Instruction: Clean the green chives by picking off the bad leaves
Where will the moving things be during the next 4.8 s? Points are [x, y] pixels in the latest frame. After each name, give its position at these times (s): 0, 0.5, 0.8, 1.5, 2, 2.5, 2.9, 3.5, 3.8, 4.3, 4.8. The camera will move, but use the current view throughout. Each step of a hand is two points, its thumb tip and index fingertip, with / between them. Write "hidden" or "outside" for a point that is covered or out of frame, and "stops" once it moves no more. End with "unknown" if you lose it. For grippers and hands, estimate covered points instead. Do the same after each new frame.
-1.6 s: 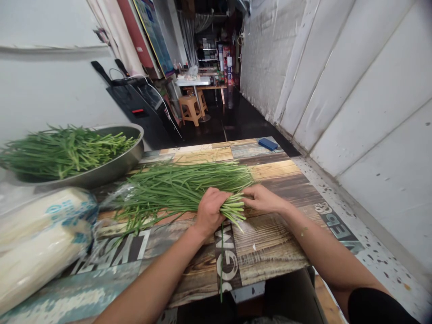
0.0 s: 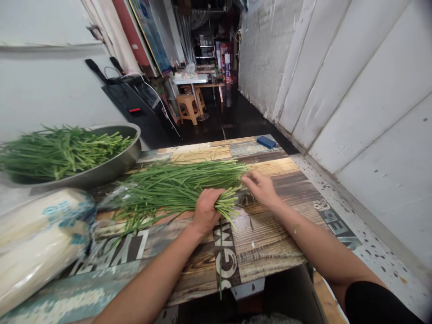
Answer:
left hand: [226, 200]/[227, 194] [223, 198]/[227, 192] [223, 198]/[228, 192] [231, 206]/[234, 199] [232, 207]/[235, 201] [226, 202]/[227, 195] [228, 200]/[232, 194] [229, 200]/[230, 199] [229, 201]/[231, 198] [227, 200]/[231, 193] [224, 199]/[228, 193]
right hand: [244, 178]/[244, 181] [237, 189]/[245, 194] [237, 186]/[242, 194] [256, 181]/[251, 184] [249, 184]/[250, 185] [240, 185]/[243, 186] [245, 174]/[239, 179] [245, 186]/[257, 193] [250, 178]/[261, 187] [248, 185]/[250, 187] [247, 183]/[251, 188]

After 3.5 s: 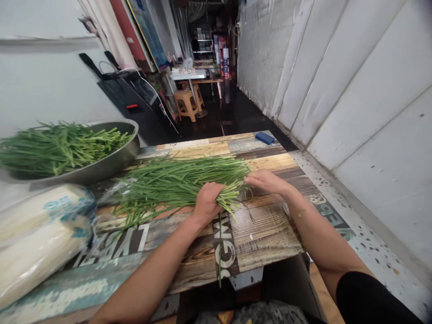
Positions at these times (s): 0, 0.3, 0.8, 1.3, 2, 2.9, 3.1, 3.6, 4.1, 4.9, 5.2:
right hand: [244, 181]/[255, 187] [248, 173]/[259, 182] [246, 180]/[248, 182] [245, 178]/[249, 182] [245, 172]/[242, 173] [240, 170]/[240, 173] [256, 157]/[254, 174] [238, 182]/[247, 190] [249, 166]/[253, 177] [246, 180]/[245, 181] [238, 189]/[238, 191]

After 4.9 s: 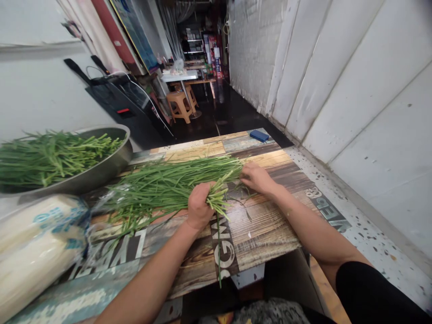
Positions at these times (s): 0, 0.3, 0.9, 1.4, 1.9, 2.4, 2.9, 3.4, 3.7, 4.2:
left hand: [216, 193]/[219, 187] [223, 196]/[226, 187] [222, 197]/[223, 190] [216, 192]/[218, 186] [222, 195]/[227, 191] [224, 195]/[228, 194] [216, 195]/[221, 196] [219, 197]/[223, 197] [221, 196]/[224, 197] [216, 193]/[218, 187]
right hand: [242, 179]/[242, 179] [234, 189]/[234, 190] [246, 166]/[255, 176] [241, 178]/[244, 181] [240, 176]/[248, 181] [229, 192]/[234, 192] [250, 161]/[259, 171] unknown

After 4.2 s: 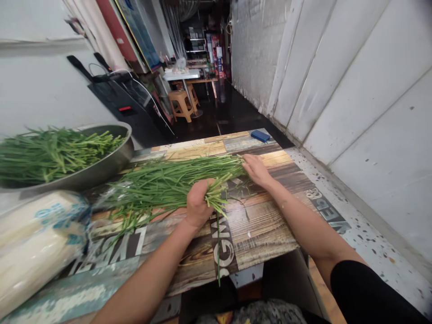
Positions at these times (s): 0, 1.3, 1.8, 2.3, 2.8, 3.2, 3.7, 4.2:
left hand: [216, 192]/[218, 187] [225, 198]/[228, 189] [223, 199]/[229, 190] [223, 199]/[228, 190] [223, 200]/[228, 191] [222, 195]/[227, 190] stops
right hand: [243, 164]/[239, 159] [231, 182]/[235, 183] [230, 182]/[238, 190] [237, 173]/[245, 181] [228, 184]/[229, 186] [235, 179]/[237, 184] [236, 172]/[239, 185] [230, 190]/[231, 189]

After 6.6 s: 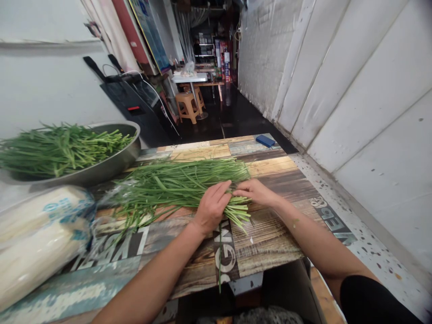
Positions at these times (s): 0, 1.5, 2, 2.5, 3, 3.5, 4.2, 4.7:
right hand: [232, 193]/[244, 199] [237, 185]/[237, 185] [252, 171]/[250, 170] [239, 198]/[244, 202] [249, 174]/[251, 176] [235, 197]/[237, 199] [243, 185]/[250, 191] [234, 191]/[241, 197]

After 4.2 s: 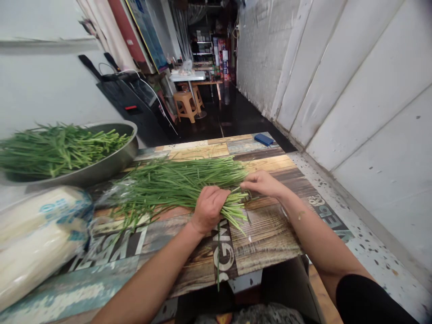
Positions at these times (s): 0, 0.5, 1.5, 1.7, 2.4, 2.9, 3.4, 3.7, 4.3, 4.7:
right hand: [241, 184]/[249, 190] [232, 190]/[240, 196] [248, 183]/[239, 178] [249, 172]/[248, 176] [233, 186]/[231, 187] [248, 171]/[248, 172] [238, 178]/[239, 182] [240, 177]/[237, 172] [231, 193]/[238, 196] [241, 197]/[252, 200]

